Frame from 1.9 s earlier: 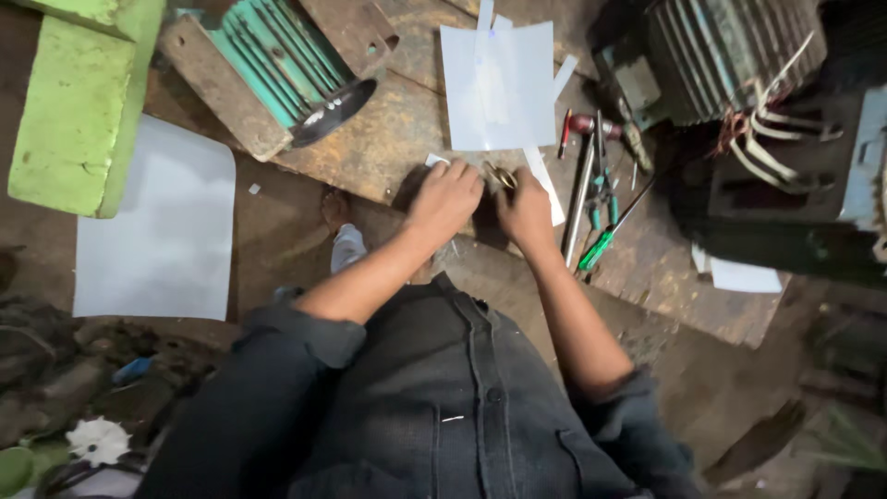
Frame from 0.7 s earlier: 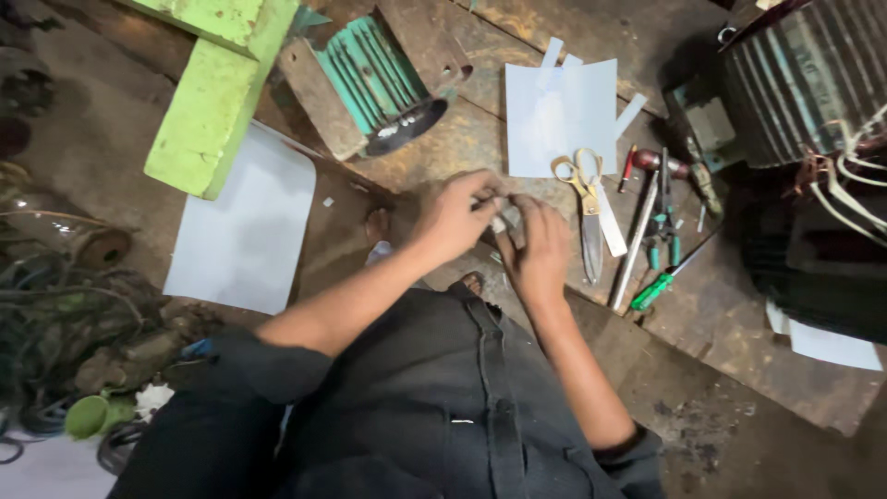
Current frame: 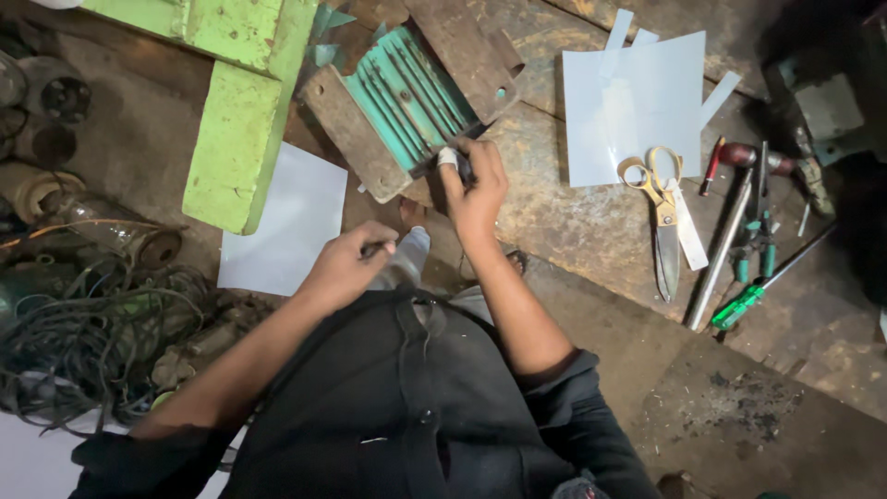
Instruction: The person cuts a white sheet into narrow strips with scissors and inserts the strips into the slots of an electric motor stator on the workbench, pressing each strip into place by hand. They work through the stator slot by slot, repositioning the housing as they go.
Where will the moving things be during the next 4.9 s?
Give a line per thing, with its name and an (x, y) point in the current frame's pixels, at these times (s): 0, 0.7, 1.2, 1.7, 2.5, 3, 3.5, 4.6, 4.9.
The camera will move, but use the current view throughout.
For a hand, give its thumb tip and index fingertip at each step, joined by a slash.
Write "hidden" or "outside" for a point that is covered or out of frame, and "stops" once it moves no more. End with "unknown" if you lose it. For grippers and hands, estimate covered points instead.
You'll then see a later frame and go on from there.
small teal finned motor stator: (410, 97) (410, 97) (410, 97) (404, 99) (387, 115) (380, 113) (374, 111) (427, 66) (419, 62)
narrow white insulation strip: (449, 155) (451, 151) hidden hidden (440, 135) (436, 131) hidden hidden hidden
left hand: (392, 247)/(391, 235) (382, 252)/(382, 239) (370, 232)/(369, 220) (323, 58)/(325, 57) (380, 84)/(389, 88) unknown
right hand: (448, 159)/(457, 142) (449, 153)/(460, 145) (447, 167)/(456, 157) (441, 171)/(454, 159) (426, 191)/(438, 152) (412, 186)/(430, 144) (402, 220)/(423, 168) (520, 183)/(513, 183) (603, 195)/(620, 168)

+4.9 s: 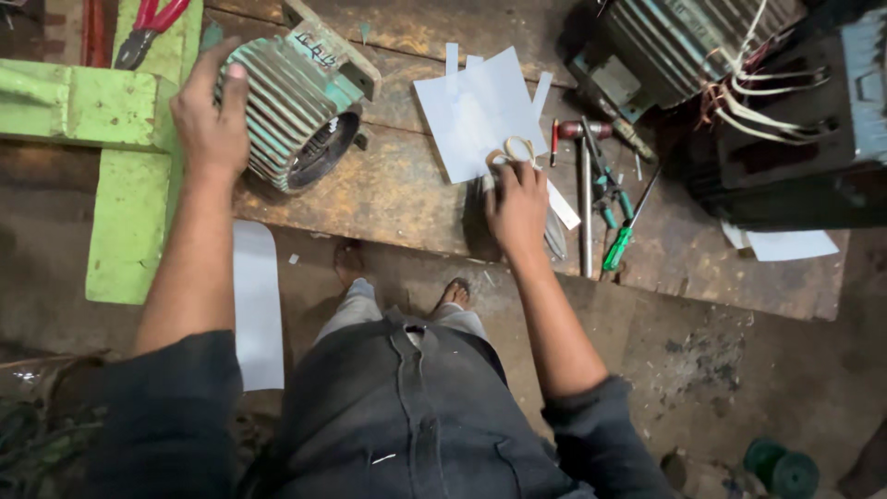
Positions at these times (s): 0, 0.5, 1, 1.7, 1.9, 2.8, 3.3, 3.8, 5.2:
gold-handled scissors: (528, 169) (528, 169) (528, 169) (528, 169) (528, 169) (528, 169) (528, 169) (528, 169) (517, 216)
narrow white insulation strip: hidden (453, 191) (451, 265) (433, 263) (453, 256) (444, 241) (432, 244) (473, 238) (458, 203)
left hand: (243, 59)/(239, 38) (229, 82)/(202, 64) (451, 260)/(441, 247) (426, 234)/(426, 213) (426, 242)/(422, 231) (421, 250)/(424, 221) (413, 242)/(419, 231) (444, 238)/(439, 223) (472, 242)/(479, 213)
right hand: (487, 189)/(493, 163) (466, 244)/(465, 214) (479, 258)/(474, 242) (454, 240)/(455, 227) (461, 259)/(462, 243) (460, 250)/(463, 232) (446, 266)/(448, 252) (489, 252)/(487, 235) (496, 213)/(497, 188)

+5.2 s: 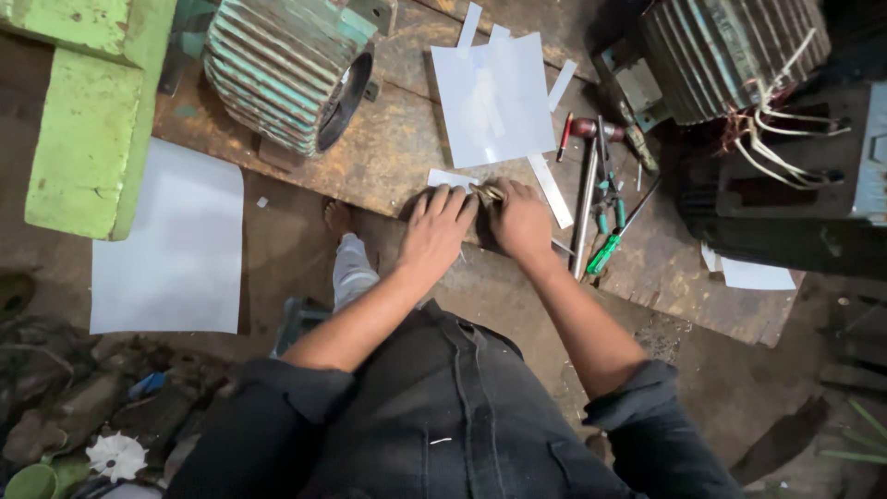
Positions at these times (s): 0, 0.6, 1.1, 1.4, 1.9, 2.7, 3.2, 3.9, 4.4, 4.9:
gold-handled scissors: (510, 208) (507, 232) (513, 215) (502, 216) (481, 273) (528, 209) (491, 209) (512, 171) (520, 186) (520, 186)
narrow white insulation strip: (450, 180) (462, 178) (495, 173) (495, 173) (497, 183) (499, 200) (433, 189) (401, 176) (372, 165) (350, 122)
left hand: (459, 223)/(471, 196) (472, 226)/(487, 212) (439, 196)/(440, 177) (450, 201)/(457, 186) (455, 237)/(472, 222) (477, 197)/(474, 184) (443, 234)/(454, 202) (443, 198)/(453, 182) (333, 196)/(324, 172) (253, 204)/(246, 187)
right hand: (488, 199)/(494, 174) (491, 196)/(486, 198) (491, 212)/(491, 200) (497, 221)/(504, 191) (484, 268)/(472, 239) (507, 212)/(519, 192) (468, 198)/(473, 184) (486, 197)/(504, 162) (374, 178)/(373, 149) (340, 121)/(349, 106)

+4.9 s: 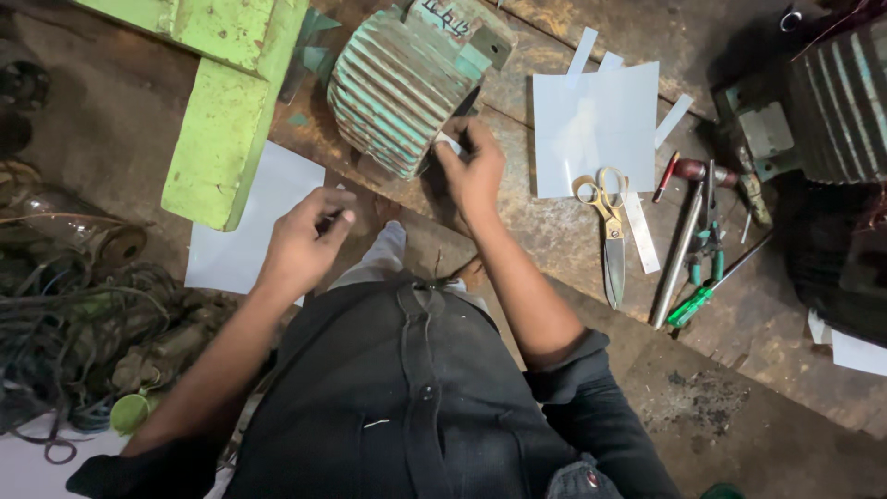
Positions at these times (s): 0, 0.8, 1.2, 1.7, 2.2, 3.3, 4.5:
square white insulation sheet: (595, 130) (595, 130) (595, 130) (595, 130) (591, 122) (569, 137) (569, 137)
narrow white insulation strip: hidden hidden hidden hidden hidden (619, 262) (520, 267)
left hand: (352, 216)/(347, 198) (339, 75)/(347, 71) (375, 89)/(383, 85) (367, 79)/(383, 75) (357, 76)/(370, 68) (554, 243)/(559, 223) (514, 273)/(508, 249)
right hand: (440, 142)/(451, 127) (445, 154)/(448, 140) (447, 178)/(439, 149) (444, 189)/(436, 150) (570, 136)/(587, 106) (574, 276)/(578, 255) (542, 276)/(546, 265)

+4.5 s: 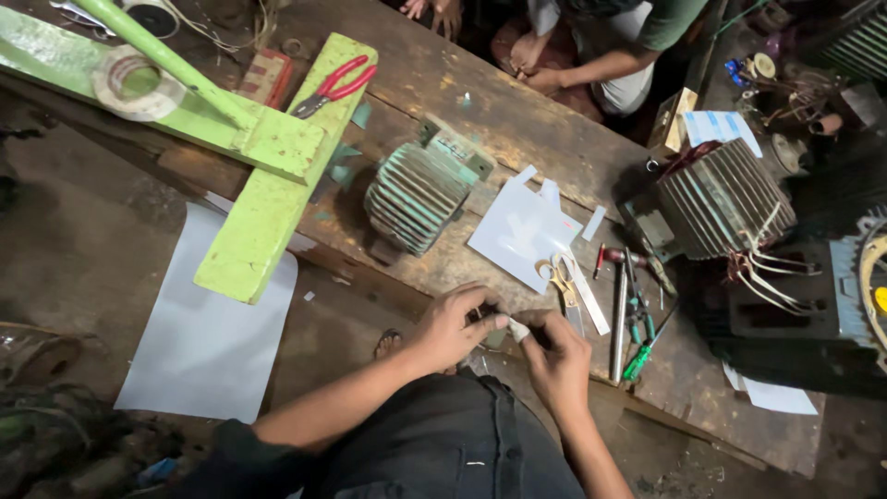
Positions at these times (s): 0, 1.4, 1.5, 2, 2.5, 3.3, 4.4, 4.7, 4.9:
gold-handled scissors: (568, 295) (568, 295) (568, 295) (568, 295) (568, 295) (561, 316) (569, 342) (586, 337) (578, 331)
narrow white insulation strip: (507, 322) (506, 322) (504, 323) (502, 329) (511, 340) (519, 297) (561, 323) (548, 341) (548, 341)
left hand: (505, 323)/(498, 306) (500, 330)/(500, 315) (498, 325)/(501, 312) (495, 332)/(497, 324) (508, 342)/(506, 331) (521, 335)/(529, 312) (546, 358)/(552, 346) (546, 321)/(540, 312) (514, 322)/(524, 309)
right hand: (523, 331)/(526, 322) (517, 342)/(523, 333) (514, 343)/(521, 332) (512, 349)/(518, 344) (519, 357)/(522, 348) (548, 311)/(560, 302) (552, 318)/(547, 313) (559, 327)/(559, 315) (553, 322)/(554, 311)

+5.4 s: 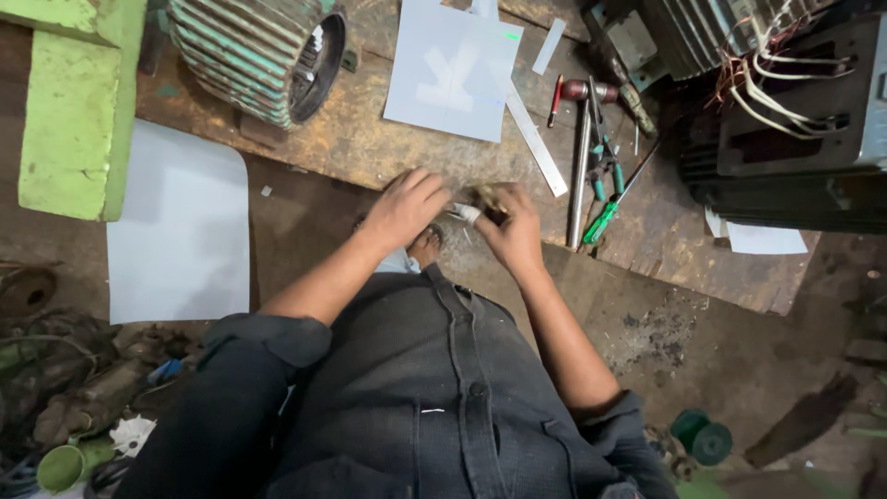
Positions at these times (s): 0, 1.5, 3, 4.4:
gold-handled scissors: (489, 202) (526, 223) (502, 198) (531, 166)
narrow white insulation strip: (457, 211) (497, 192) (451, 161) (311, 71)
left hand: (441, 209)/(449, 196) (480, 205)/(476, 196) (453, 209)/(464, 189) (261, 163)/(258, 155)
right hand: (476, 214)/(485, 193) (503, 190)/(513, 191) (492, 182)/(491, 157) (322, 109)/(324, 92)

